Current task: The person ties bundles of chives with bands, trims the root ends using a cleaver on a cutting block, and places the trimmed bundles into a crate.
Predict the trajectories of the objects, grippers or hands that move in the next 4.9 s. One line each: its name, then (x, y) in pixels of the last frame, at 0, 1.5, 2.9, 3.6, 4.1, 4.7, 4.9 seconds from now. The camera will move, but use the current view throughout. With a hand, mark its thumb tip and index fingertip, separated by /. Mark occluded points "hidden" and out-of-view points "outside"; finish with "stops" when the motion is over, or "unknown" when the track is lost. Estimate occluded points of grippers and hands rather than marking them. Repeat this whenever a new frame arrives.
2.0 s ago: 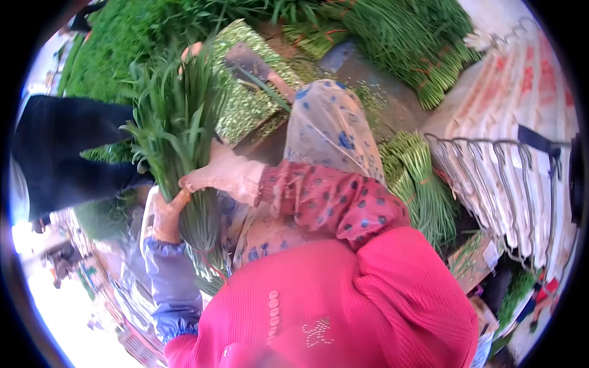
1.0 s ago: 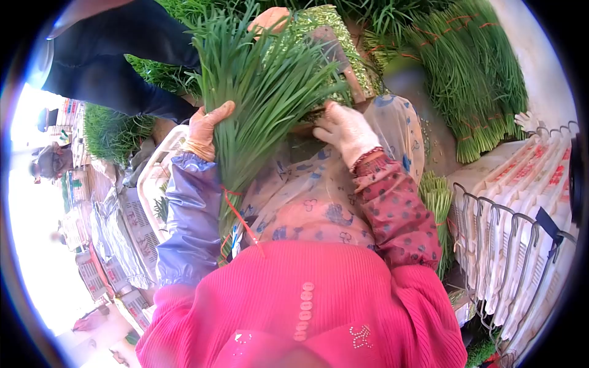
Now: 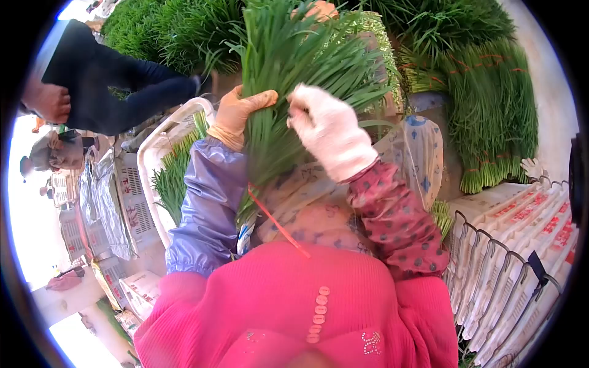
banded chive bundle: (281, 106) (262, 106) (231, 108) (235, 114) (235, 109) (246, 105) (244, 105)
left hand: (272, 94)/(270, 86) (240, 92)/(243, 82) (208, 95)/(208, 81) (210, 99)/(204, 89) (218, 96)/(212, 86) (213, 90)/(214, 86) (210, 92)/(215, 87)
right hand: (296, 111)/(299, 104) (317, 81)/(325, 70) (258, 131)/(264, 116) (264, 152)/(262, 131) (257, 125)/(255, 111) (267, 240)/(259, 235) (288, 167)/(287, 163)

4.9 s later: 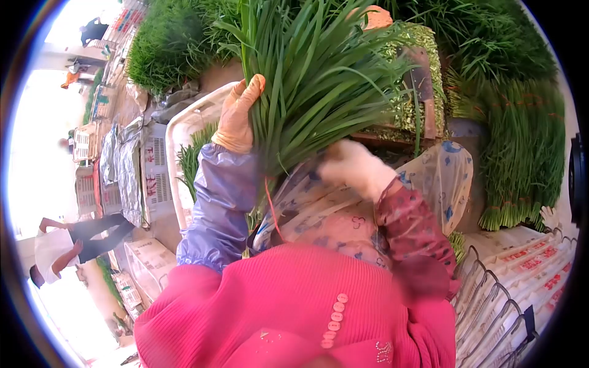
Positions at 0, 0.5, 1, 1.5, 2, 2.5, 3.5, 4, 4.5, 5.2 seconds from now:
banded chive bundle: (290, 101) (290, 108) (292, 111) (293, 111) (329, 112) (354, 147) (329, 142) (331, 143) (337, 139) (302, 136)
left hand: (256, 81)/(262, 77) (255, 76)/(262, 70) (264, 75)/(268, 70) (268, 75)/(272, 69) (309, 140)/(314, 97) (343, 154)/(343, 101) (319, 122)/(314, 114) (320, 126)/(314, 117) (319, 127)/(315, 118) (280, 100)/(283, 99)
right hand: (323, 172)/(322, 167) (364, 158)/(365, 158) (316, 150)/(321, 135) (311, 147)/(313, 137) (334, 142)/(329, 139) (372, 128)/(364, 125) (371, 140)/(375, 141) (384, 136)/(380, 139) (435, 134)/(440, 113) (356, 165)/(356, 138)

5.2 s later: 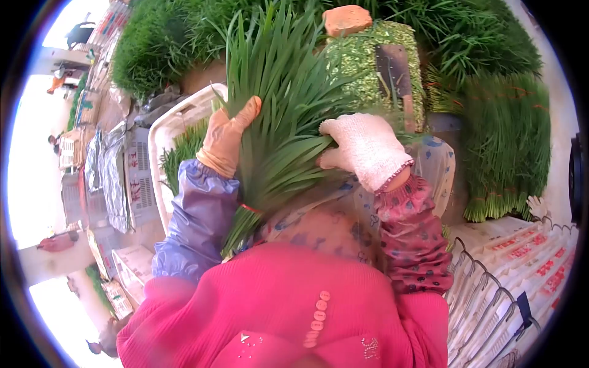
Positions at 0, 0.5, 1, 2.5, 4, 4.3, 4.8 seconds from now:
banded chive bundle: (279, 133) (255, 106) (264, 110) (252, 133) (338, 36) (359, 65) (370, 52)
cleaver with wooden handle: (398, 78) (398, 78) (398, 78) (398, 78) (402, 75) (401, 72) (420, 62)
left hand: (257, 99)/(260, 98) (222, 89)/(229, 83) (239, 79)/(240, 78) (154, 176)/(170, 169) (332, 56)/(340, 14) (354, 91)/(355, 44) (384, 76)/(369, 30)
right hand: (333, 161)/(332, 135) (315, 126)/(313, 92) (309, 128)/(299, 87) (310, 144)/(307, 106) (397, 124)/(415, 117) (401, 113)/(416, 107) (420, 88)/(430, 91)

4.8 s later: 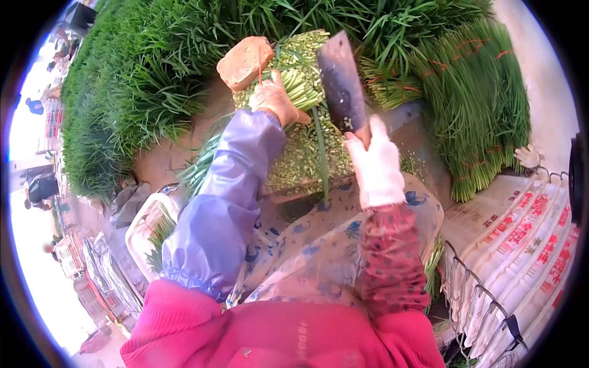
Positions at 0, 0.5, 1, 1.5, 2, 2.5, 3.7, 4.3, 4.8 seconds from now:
banded chive bundle: (281, 99) (274, 101) (222, 131) (253, 125) (259, 137) (237, 208) (148, 320) (112, 265) (120, 288)
cleaver with wooden handle: (343, 90) (325, 94) (304, 71) (309, 73) hidden hidden hidden hidden hidden
left hand: (306, 123)/(270, 69) (302, 114)/(284, 82) (303, 111)/(288, 92) (262, 147)/(243, 96) (264, 172)/(241, 120) (272, 249)/(223, 186) (179, 326)/(102, 287) (69, 274)/(61, 254) (85, 298)/(84, 291)
right hand: (350, 137)/(366, 128) (347, 136)/(354, 123) (319, 107)/(328, 103) (327, 93)/(336, 83) (282, 146)/(286, 116) (440, 108)/(451, 58) (118, 329)/(87, 297) (185, 271)/(146, 226) (223, 248)/(207, 217)

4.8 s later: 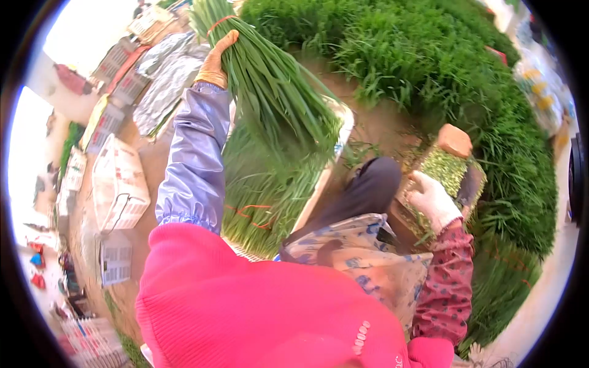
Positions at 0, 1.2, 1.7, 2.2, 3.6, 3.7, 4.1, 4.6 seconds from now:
banded chive bundle: (267, 87) (292, 167) (300, 159) (289, 171) hidden hidden hidden hidden
left hand: (231, 33)/(236, 31) (303, 142)/(298, 134) (319, 137)/(318, 133) (311, 136)/(292, 117) (393, 125)/(385, 126) (399, 135)/(393, 132) (413, 149)/(405, 143) (418, 155)/(404, 151)
right hand: (410, 195)/(415, 173) (399, 238)/(405, 225) (403, 245)/(410, 233) (389, 247)/(397, 235) (466, 284)/(473, 282) (478, 280)/(485, 281) (481, 279)/(497, 281) (488, 282)/(496, 284)

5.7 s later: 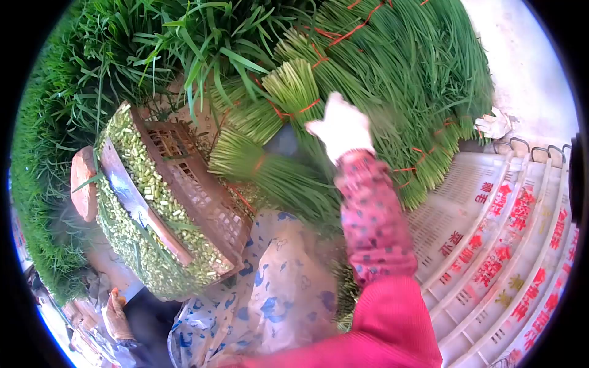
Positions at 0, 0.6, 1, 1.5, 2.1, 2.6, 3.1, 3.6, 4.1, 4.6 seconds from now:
cleaver with wooden handle: (136, 204) (136, 204) (136, 204) (136, 204) (122, 204) (100, 202) (146, 300) (133, 243) (137, 237) (145, 234)
banded chive bundle: (318, 129) (267, 175) hidden (120, 273) (121, 287) (125, 275) (123, 277) (120, 271) (121, 258) (113, 278)
left hand: (113, 293)/(116, 291) (154, 299)/(128, 274) outside/(88, 336) (140, 284)/(107, 253) (165, 293)/(107, 238) (163, 272)/(123, 235) (162, 271)/(133, 241) (156, 259)/(135, 231) (150, 242)/(130, 216) (133, 301)/(93, 266)
right hand: (314, 129)/(338, 104) (283, 206)/(308, 159) unknown

